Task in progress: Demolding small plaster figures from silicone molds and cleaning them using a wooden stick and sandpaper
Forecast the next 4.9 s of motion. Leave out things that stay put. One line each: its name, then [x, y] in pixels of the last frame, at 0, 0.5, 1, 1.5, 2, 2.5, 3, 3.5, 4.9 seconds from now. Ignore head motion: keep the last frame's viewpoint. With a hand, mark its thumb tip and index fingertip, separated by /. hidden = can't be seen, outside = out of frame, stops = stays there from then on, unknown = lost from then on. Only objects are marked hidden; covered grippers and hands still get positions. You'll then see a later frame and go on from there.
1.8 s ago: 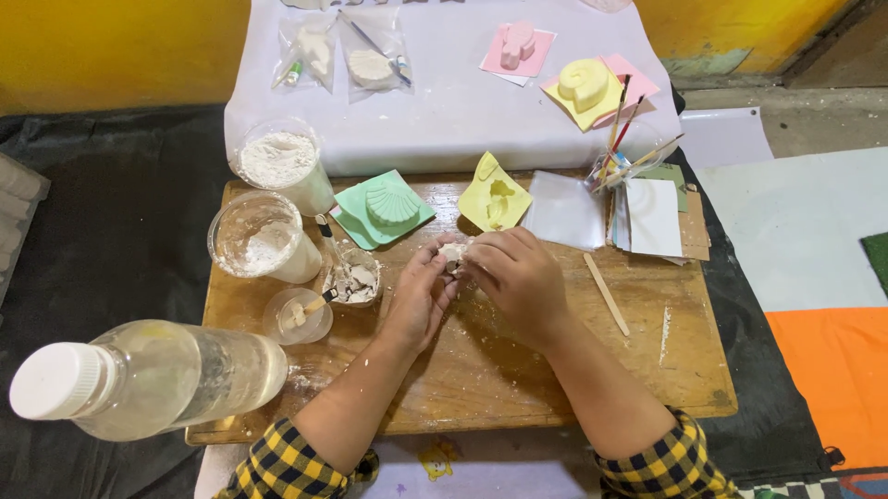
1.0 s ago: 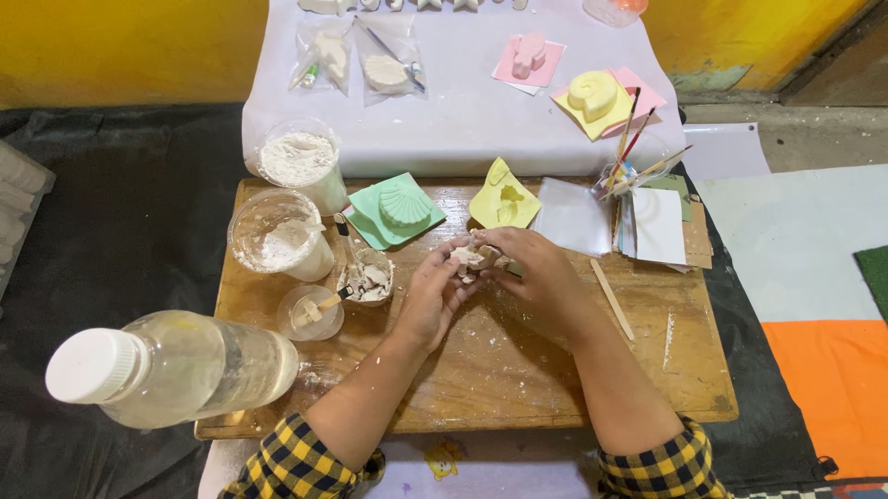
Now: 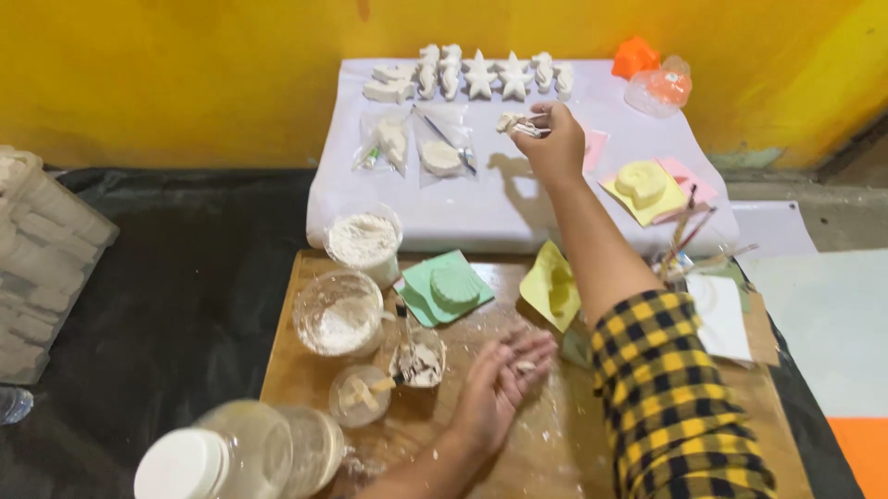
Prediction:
small white plaster figure: [518, 123] [493, 111] [493, 121] stops
tiny plaster fragment: [524, 366] [528, 366] [531, 367] [522, 364] [549, 297] [507, 129] [506, 138] stops
yellow silicone seahorse mold: [551, 287] [551, 287] [551, 287] [551, 287] [551, 287] [551, 287] [551, 287] [554, 306] [507, 305]
left hand: [511, 349]/[529, 330] [513, 347]/[530, 339] [510, 343]/[531, 332] [474, 340]/[509, 317] [473, 346]/[498, 317] [487, 341]/[517, 321] [468, 336]/[511, 324] [496, 345]/[497, 321] [494, 339]/[495, 305]
right hand: [515, 132]/[531, 111] [490, 118]/[505, 98] [518, 99]/[519, 91] [533, 374]/[520, 360] [530, 312]/[527, 315] [515, 129]/[509, 126] [560, 206]/[541, 208] [580, 290]/[588, 294] [540, 321]/[547, 327]

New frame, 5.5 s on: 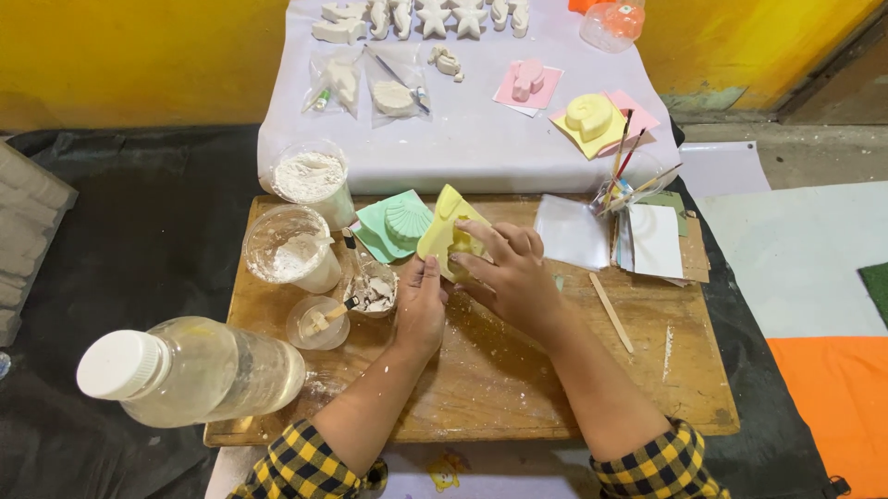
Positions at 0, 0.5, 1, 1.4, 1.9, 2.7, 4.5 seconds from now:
yellow silicone seahorse mold: [451, 233] [476, 235] [487, 227] [486, 235] [476, 253] [433, 252] [430, 239]
plaster-coated wooden stick: [318, 320] [318, 320] [318, 320] [318, 320] [318, 320] [318, 320] [377, 273]
left hand: [425, 258]/[446, 265] [446, 257]/[451, 243] [459, 261]/[447, 231] [453, 261]/[448, 238] [460, 270]/[452, 240] [452, 259]/[449, 240] [458, 274]/[461, 261]
right hand: [450, 283]/[458, 259] [514, 243]/[514, 242] [647, 295]/[641, 290] [654, 321]/[669, 340] [603, 309]/[610, 314] [339, 340]/[325, 306] [419, 244]/[409, 241]

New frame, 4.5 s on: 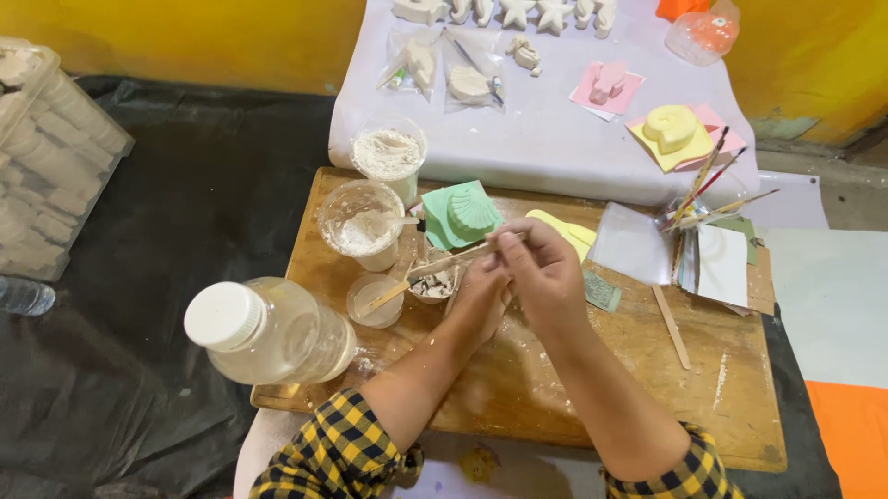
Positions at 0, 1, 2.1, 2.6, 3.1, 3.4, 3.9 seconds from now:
yellow silicone seahorse mold: [566, 231] [540, 274] [543, 270] [546, 273] [547, 286] [549, 289] [546, 280]
plaster-coated wooden stick: [452, 259] [554, 258] [558, 248] [561, 244] [554, 245] [554, 246] [566, 246]
right hand: [507, 235]/[495, 231] [594, 257]/[584, 259] [602, 239]/[593, 240] [608, 224]/[595, 227] [596, 221]/[586, 224] [595, 221]/[585, 224] [617, 230]/[603, 233]

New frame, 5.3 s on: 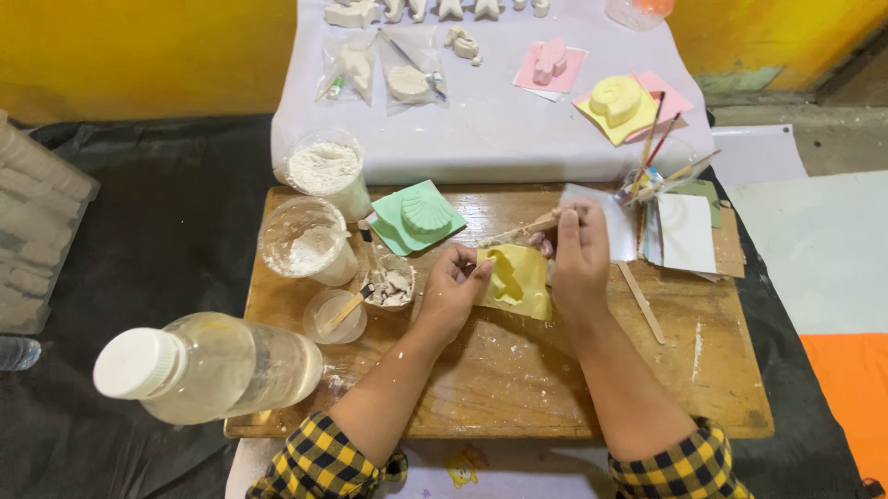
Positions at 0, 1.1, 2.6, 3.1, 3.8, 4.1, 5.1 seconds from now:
yellow silicone seahorse mold: [513, 280] [504, 260] [521, 285] [517, 282] [509, 273] [500, 263] [497, 253]
plaster-coated wooden stick: [520, 231] [435, 286] [538, 242] [539, 247] stops
left hand: [486, 264]/[478, 265] [485, 268]/[474, 269] [496, 273]/[481, 276] [491, 270]/[478, 273] [479, 261]/[470, 265] [472, 252]/[463, 257] [466, 264]/[458, 241]
right hand: [567, 215]/[550, 221] [475, 313]/[463, 304] [592, 228]/[576, 234] [598, 225]/[583, 231] [594, 221]/[577, 227] [589, 225]/[576, 234] [598, 239]/[582, 241]

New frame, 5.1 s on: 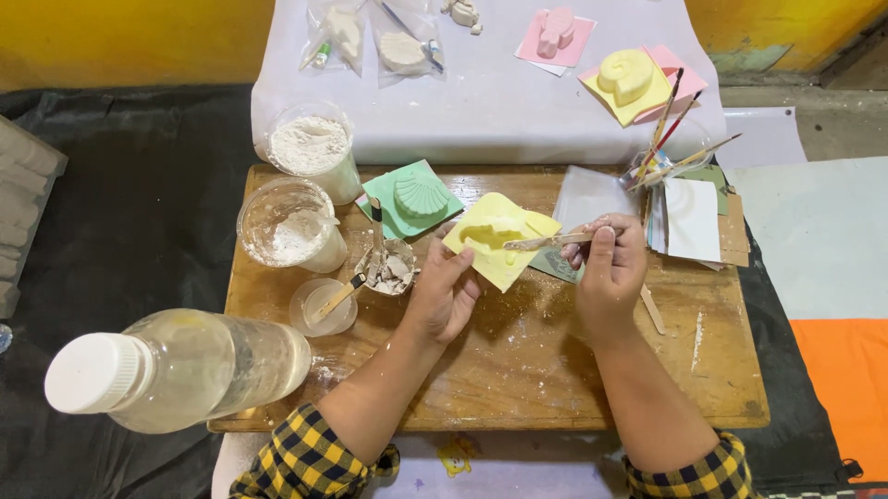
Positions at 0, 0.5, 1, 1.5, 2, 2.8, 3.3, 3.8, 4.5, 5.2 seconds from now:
yellow silicone seahorse mold: [499, 240] [506, 247] [482, 235] [472, 230] [465, 227] [463, 227] [470, 227] [474, 229] [478, 232] [482, 234]
plaster-coated wooden stick: [548, 241] [556, 235] [548, 237] [536, 244] [544, 250] [539, 250] [525, 242] [528, 240] [503, 259] [514, 258]
left hand: [467, 251]/[458, 226] [485, 275]/[482, 239] [488, 274]/[478, 239] [475, 268]/[467, 239] [472, 265]/[464, 232] [471, 262]/[462, 223] [475, 279]/[455, 224] [454, 275]/[453, 218] [449, 277]/[455, 224] [453, 285]/[456, 233]
right hand: [610, 227]/[592, 229] [619, 229]/[605, 227] [610, 230]/[598, 230] [594, 232]/[581, 235] [600, 230]/[585, 232] [594, 229]/[580, 234] [579, 227]/[567, 229] [581, 227]/[568, 228] [556, 238]/[545, 242] [571, 248]/[556, 254]

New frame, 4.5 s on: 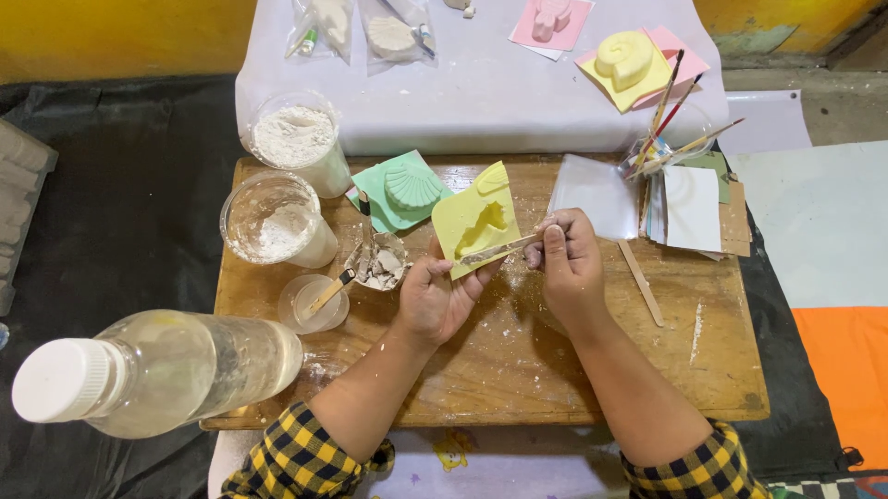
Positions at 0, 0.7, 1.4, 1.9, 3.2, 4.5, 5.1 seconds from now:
yellow silicone seahorse mold: [477, 222] [481, 224] [500, 236] [502, 238] [487, 231] stops
plaster-coated wooden stick: [502, 249] [513, 249] [500, 277] [498, 275] [512, 265] [521, 269] [528, 272]
left hand: [447, 269]/[453, 214] [452, 276]/[455, 223] [472, 264]/[490, 231] [483, 269]/[498, 239] [468, 261]/[476, 227] [469, 261]/[476, 222] [465, 268]/[473, 227]
right hand: [557, 227]/[546, 232] [572, 237]/[557, 244] [521, 281]/[513, 285] [522, 281]/[505, 290] [562, 257]/[544, 263] [554, 265]/[537, 263] [592, 260]/[571, 262]

